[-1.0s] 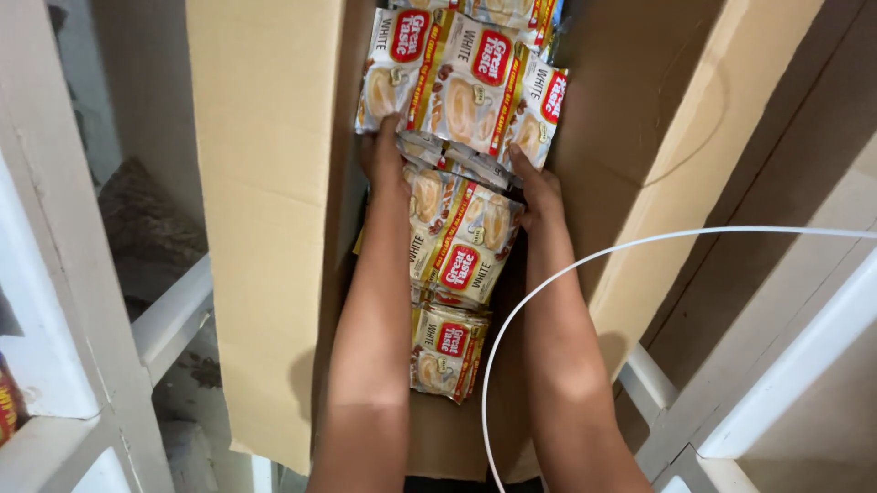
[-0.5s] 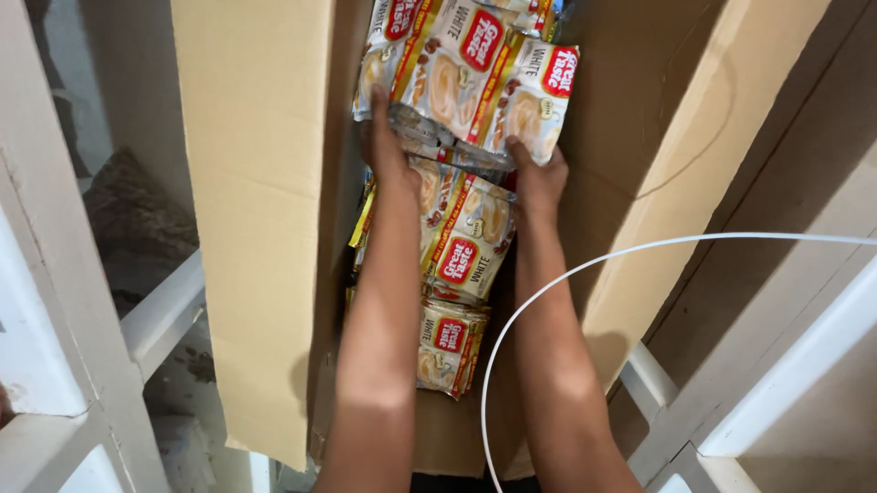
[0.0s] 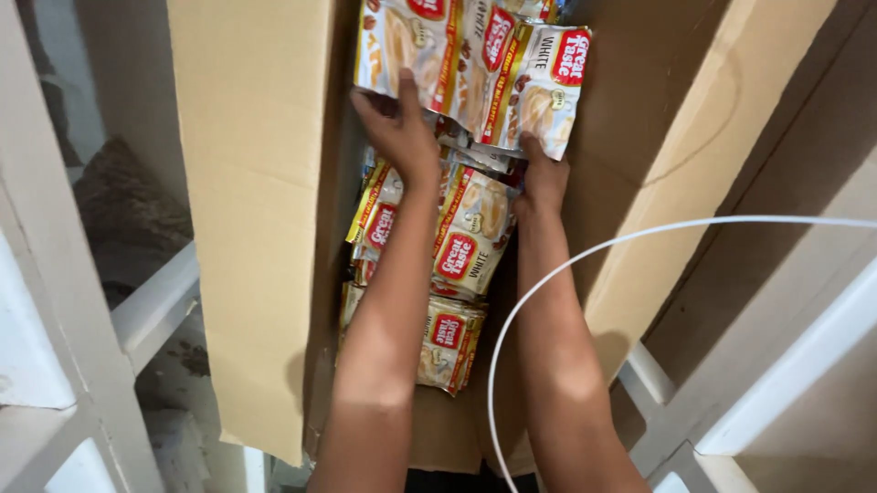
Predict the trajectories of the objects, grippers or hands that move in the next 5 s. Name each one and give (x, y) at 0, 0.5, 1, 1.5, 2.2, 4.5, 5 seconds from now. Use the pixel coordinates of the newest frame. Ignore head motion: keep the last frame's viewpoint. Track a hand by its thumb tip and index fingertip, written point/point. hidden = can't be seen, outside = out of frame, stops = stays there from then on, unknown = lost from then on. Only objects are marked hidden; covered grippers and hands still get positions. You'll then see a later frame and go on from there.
bunch of Great Taste White coffee sachet strips: (469, 68) (470, 59) (471, 60) (461, 65) (460, 56) (476, 62) (448, 127)
left hand: (404, 73)/(377, 73) (392, 81)/(385, 87) (393, 64)/(389, 73) (384, 87)/(383, 93) (395, 71)/(381, 70) unknown
right hand: (526, 134)/(533, 128) (524, 119)/(523, 125) (518, 119)/(530, 108) (508, 109)/(510, 109) (497, 121)/(514, 110) (569, 47)/(598, 25) (476, 232)/(491, 213)

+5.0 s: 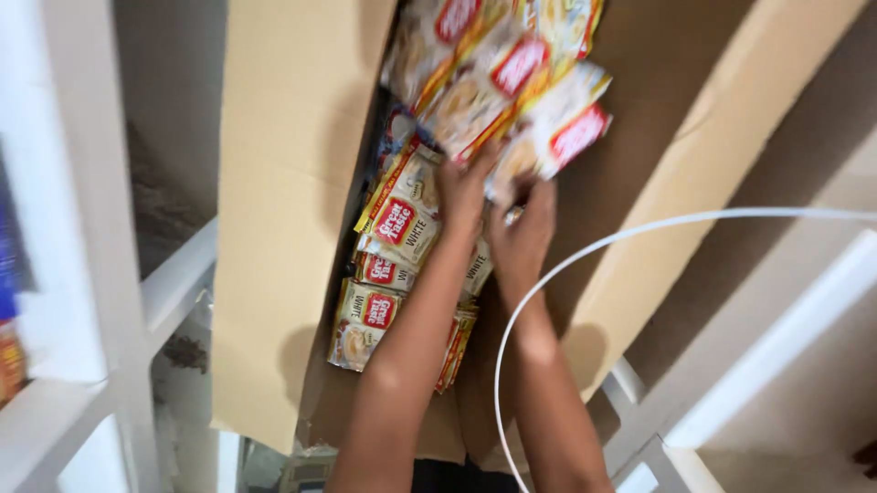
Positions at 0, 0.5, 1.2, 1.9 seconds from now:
bunch of Great Taste White coffee sachet strips: (491, 93) (488, 315) outside hidden
left hand: (495, 145)/(489, 133) (496, 441)/(493, 424) outside unknown
right hand: (502, 196)/(520, 179) (592, 397)/(604, 361) outside unknown

